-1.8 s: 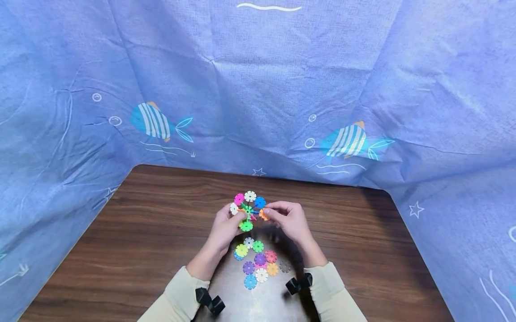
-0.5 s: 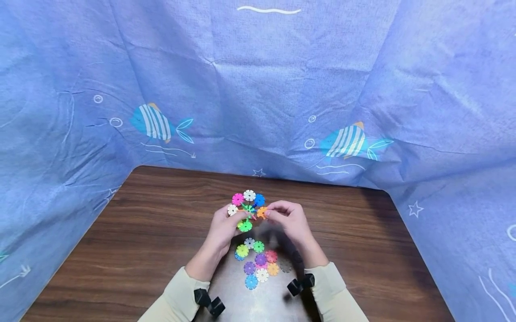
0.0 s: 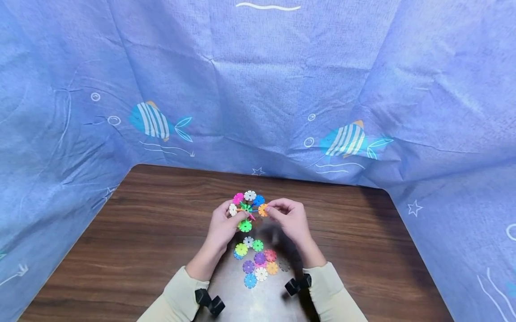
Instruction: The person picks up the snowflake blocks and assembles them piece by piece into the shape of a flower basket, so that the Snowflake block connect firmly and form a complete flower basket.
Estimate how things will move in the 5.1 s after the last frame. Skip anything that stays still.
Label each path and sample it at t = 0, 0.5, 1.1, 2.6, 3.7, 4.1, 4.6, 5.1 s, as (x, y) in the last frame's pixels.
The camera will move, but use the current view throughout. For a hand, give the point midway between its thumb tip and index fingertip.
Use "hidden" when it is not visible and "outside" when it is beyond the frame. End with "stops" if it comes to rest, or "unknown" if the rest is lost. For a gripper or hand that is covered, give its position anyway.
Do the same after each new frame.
multicolored snowflake block assembly: (248, 210) (248, 211) (249, 214) (253, 213) (265, 205) (266, 202) (262, 205) (261, 197)
left hand: (246, 209) (246, 210) (248, 213) (249, 210) (252, 203) stops
right hand: (267, 209) (266, 210) (265, 213) (266, 212) (280, 206) (279, 202) (276, 202) (275, 199)

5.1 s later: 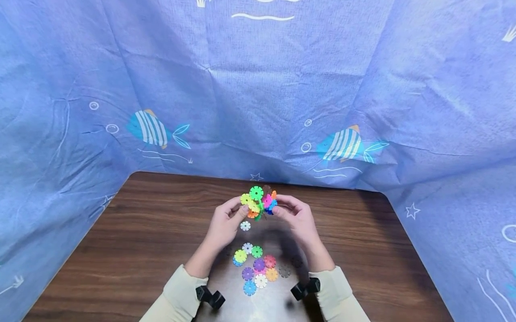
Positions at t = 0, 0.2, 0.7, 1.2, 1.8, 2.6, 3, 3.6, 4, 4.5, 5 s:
multicolored snowflake block assembly: (259, 202) (258, 203) (258, 210) (257, 217) (247, 212) (246, 212) (248, 214) (250, 216) (252, 216) (252, 216) (249, 213)
brown snowflake block: hidden hidden hidden hidden (295, 256) (293, 257) (289, 234) (272, 207) (270, 209) stops
left hand: (249, 205) (248, 198) (252, 206) (250, 209) (239, 205) (237, 204) (240, 206) (243, 208) (245, 208) (248, 210) (244, 206)
right hand: (273, 204) (274, 203) (272, 207) (271, 208) (293, 248) (293, 258) (287, 236) (274, 206) (271, 210) (271, 211) (267, 212)

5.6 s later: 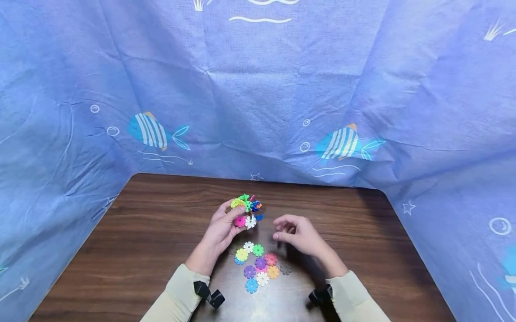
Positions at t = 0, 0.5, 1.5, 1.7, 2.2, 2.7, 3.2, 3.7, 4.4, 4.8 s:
red snowflake block: (271, 259) (269, 259) (275, 211) (271, 204) (269, 210) (269, 211) (265, 215) (260, 212) stops
right hand: (273, 232) (267, 260) (276, 211) (273, 207) (272, 211) (270, 212) (265, 216) (269, 223) (266, 253) (268, 252)

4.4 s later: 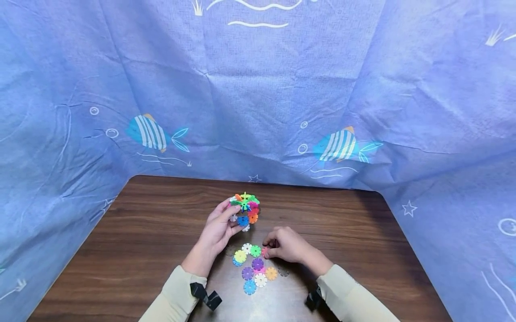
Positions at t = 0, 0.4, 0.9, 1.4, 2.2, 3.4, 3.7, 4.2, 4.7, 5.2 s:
red snowflake block: (266, 252) (264, 249) (260, 238) (261, 233) (266, 209) (266, 208) (265, 208) (258, 210) stops
right hand: (264, 253) (266, 253) (261, 240) (263, 235) (269, 209) (267, 209) (266, 209) (266, 215) (276, 258) (277, 262)

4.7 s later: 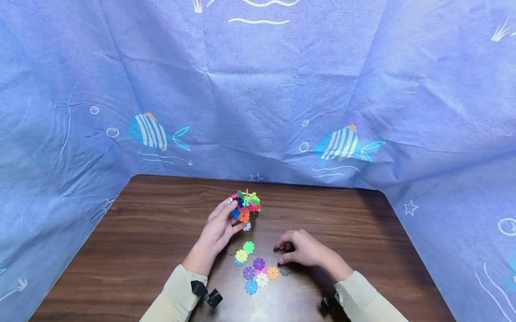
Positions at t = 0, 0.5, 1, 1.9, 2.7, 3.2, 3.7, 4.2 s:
multicolored snowflake block assembly: (246, 206) (246, 206) (246, 207) (253, 210) (252, 209) (241, 205) (222, 195) (226, 196)
red snowflake block: (256, 208) (256, 209) (257, 210) (264, 216) (263, 215) (251, 208) (233, 197) (235, 198)
brown snowflake block: (285, 269) (279, 262) (278, 247) (271, 206) (269, 206) hidden hidden hidden
left hand: (236, 200) (236, 199) (237, 200) (243, 203) (244, 203) (232, 197) (212, 187) (215, 189)
right hand: (277, 257) (278, 262) (278, 247) (272, 205) (270, 208) (266, 209) (249, 224) (245, 227)

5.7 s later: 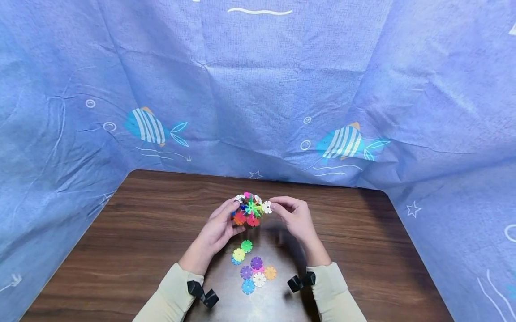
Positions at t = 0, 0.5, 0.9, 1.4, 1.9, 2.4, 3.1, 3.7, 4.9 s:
right hand: (271, 204) (270, 207) (273, 207) (275, 202) (275, 203) (273, 207) (270, 205) (272, 208) (269, 271)

